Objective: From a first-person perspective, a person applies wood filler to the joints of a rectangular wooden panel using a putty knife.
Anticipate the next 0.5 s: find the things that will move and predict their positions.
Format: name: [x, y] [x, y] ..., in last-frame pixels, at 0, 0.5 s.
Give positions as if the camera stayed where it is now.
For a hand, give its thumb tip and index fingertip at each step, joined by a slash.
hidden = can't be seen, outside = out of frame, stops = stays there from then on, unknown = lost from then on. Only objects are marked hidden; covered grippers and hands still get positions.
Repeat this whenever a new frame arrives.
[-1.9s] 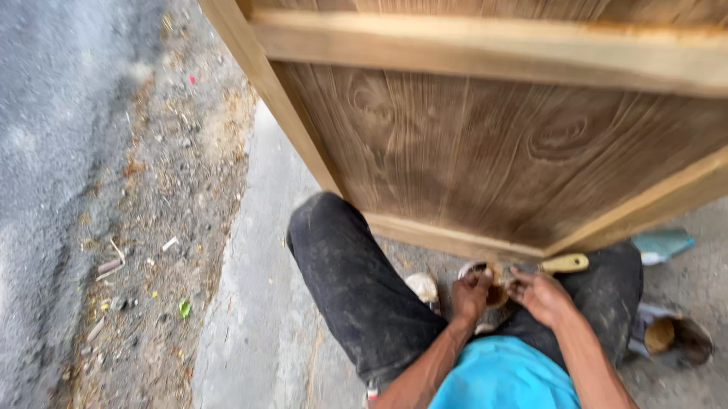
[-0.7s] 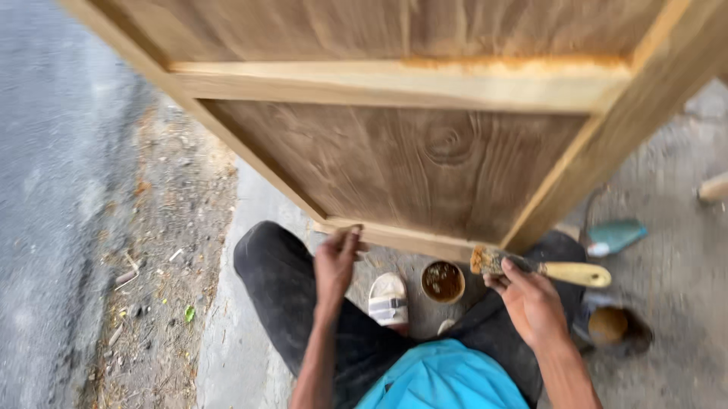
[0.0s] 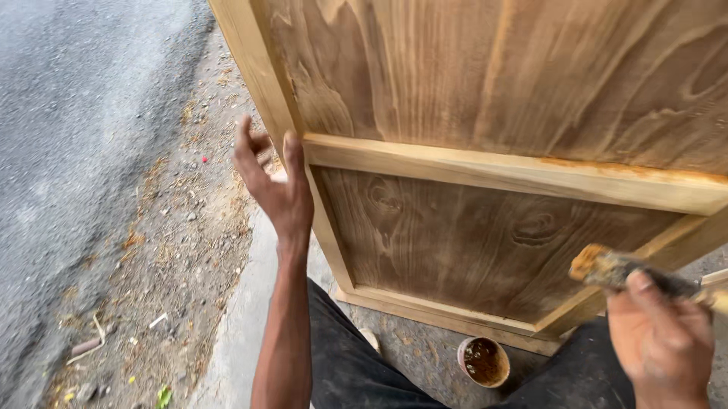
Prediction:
left hand: [294, 145]/[253, 126] [317, 125]/[276, 112]

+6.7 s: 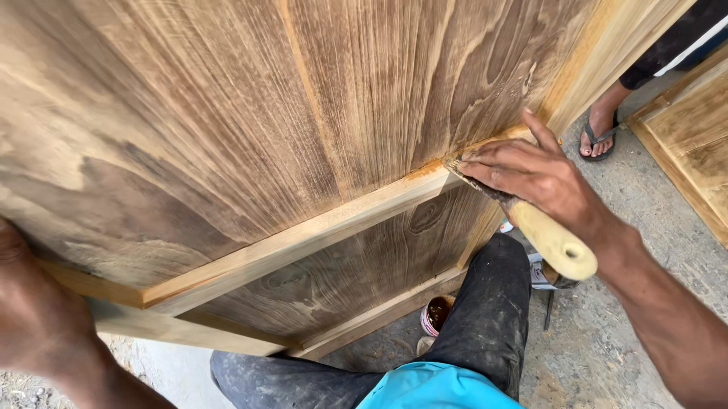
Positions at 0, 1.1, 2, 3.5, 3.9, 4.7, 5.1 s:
putty knife with pale yellow handle: [521, 214] [565, 177] [631, 235] [536, 326] [536, 331] [521, 337] [517, 328]
left hand: [0, 223]/[22, 256] outside unknown
right hand: [494, 218]/[471, 173] [526, 191]/[483, 166] [556, 231]/[542, 213] [482, 319]/[487, 289] [479, 322]/[478, 313] [477, 319]/[478, 309] [479, 308]/[482, 286]

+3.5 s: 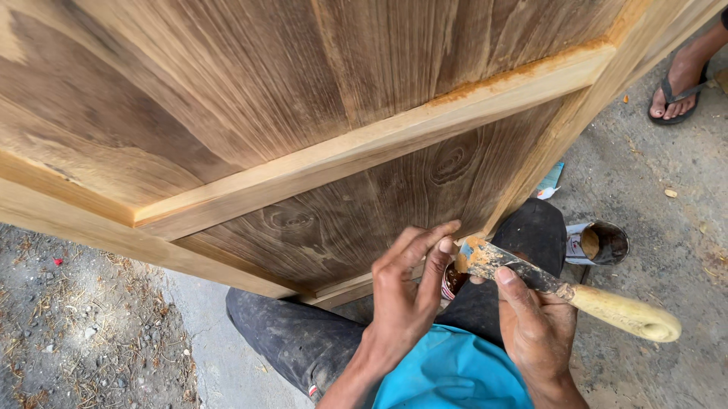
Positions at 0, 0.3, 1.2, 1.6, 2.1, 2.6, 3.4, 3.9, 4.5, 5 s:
putty knife with pale yellow handle: [569, 292] [568, 297] [548, 303] [545, 292] [545, 284] [537, 287] [564, 284] [549, 308] [473, 264] [442, 278]
small round can of wood filler: [452, 281] [452, 281] [452, 281] [452, 281] [452, 281] [452, 281] [452, 281] [452, 281] [459, 274] [436, 259]
left hand: [452, 251]/[459, 230] [472, 257]/[472, 242] [462, 254]/[460, 246] [467, 254]/[463, 238] [463, 256]/[456, 244] [455, 262]/[463, 245] [459, 251]/[470, 242] [477, 275]/[474, 275] [458, 282]/[455, 270] [432, 290]/[430, 277]
right hand: [504, 278]/[515, 246] [500, 281]/[500, 271] [498, 279]/[501, 268] [502, 267]/[509, 244] [506, 268]/[506, 243] [493, 272]/[495, 246] [521, 274]/[519, 272] [516, 290]/[511, 289] [471, 274]/[479, 281] [449, 287]/[453, 290]

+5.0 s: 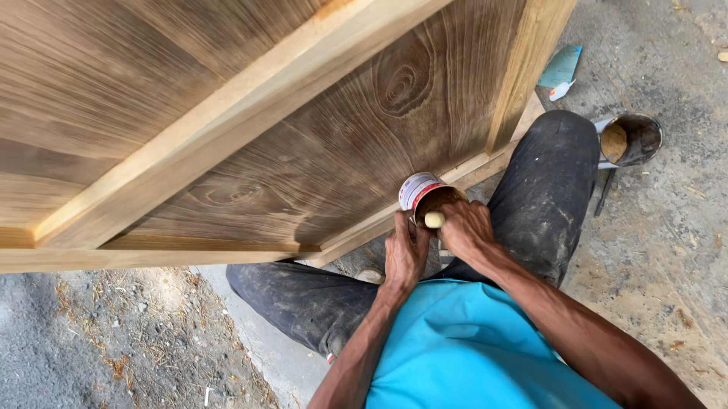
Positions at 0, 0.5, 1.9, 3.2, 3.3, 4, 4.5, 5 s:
putty knife with pale yellow handle: [435, 218] [428, 231] [467, 196] [424, 225] [422, 217] [472, 186] [449, 203] [470, 203]
small round can of wood filler: [428, 198] [425, 207] [434, 214] [435, 236] [434, 231] [415, 223] [399, 246] [399, 246]
left hand: [420, 236]/[417, 223] [417, 237]/[411, 231] [413, 236]/[409, 230] [420, 242]/[418, 234] [417, 239]/[415, 232] [399, 234]/[393, 219] [395, 234]/[409, 234] [405, 251]/[415, 243]
right hand: [443, 227]/[448, 229] [422, 228]/[428, 227] [451, 221]/[463, 231] [437, 241]/[449, 244] [434, 237]/[445, 238] [452, 214]/[447, 221] [426, 226]/[425, 231] [438, 222]/[437, 225]

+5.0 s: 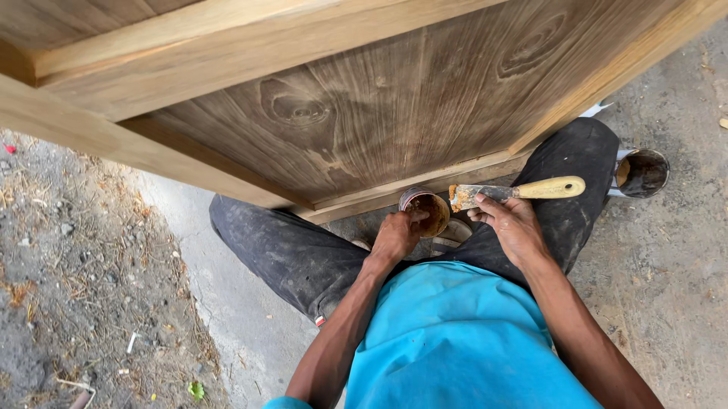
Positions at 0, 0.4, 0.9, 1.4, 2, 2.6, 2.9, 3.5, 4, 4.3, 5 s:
putty knife with pale yellow handle: [515, 192] [563, 180] [667, 112] [632, 88] outside outside [652, 66] outside outside outside outside
left hand: [421, 227]/[431, 221] [390, 180]/[393, 176] unknown
right hand: [474, 204]/[472, 207] [504, 186]/[500, 184] outside [574, 20]/outside outside outside outside outside outside outside outside

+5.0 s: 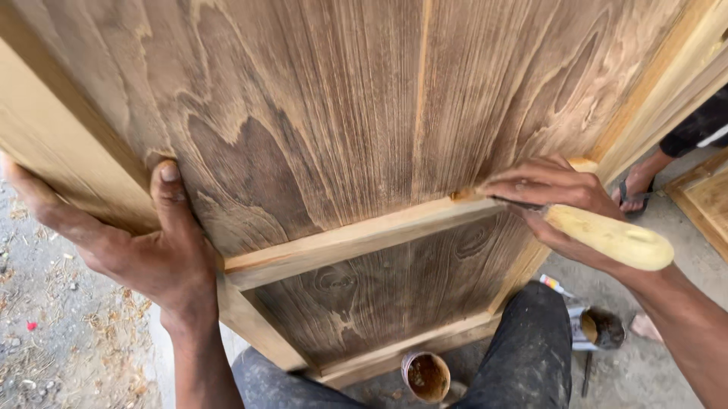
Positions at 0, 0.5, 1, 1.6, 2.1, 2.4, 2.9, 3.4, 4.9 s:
putty knife with pale yellow handle: [560, 217] [518, 233] [509, 258] [504, 236] [483, 258] [510, 233] [524, 228] [654, 211] [480, 350]
left hand: [157, 165]/[12, 189] [149, 172]/[21, 199] [150, 163]/outside [150, 168]/[2, 186] [155, 159]/[0, 178] [159, 164]/[2, 181] [146, 166]/[0, 180] [150, 172]/[23, 198] [426, 351]/[431, 344]
right hand: [521, 207]/[484, 197] [485, 239]/[467, 205] [474, 230]/[467, 211] [483, 251]/[454, 207] [460, 230]/[441, 213] [497, 243]/[450, 220] [507, 223]/[470, 205] [572, 208]/[565, 191] [449, 354]/[447, 359]

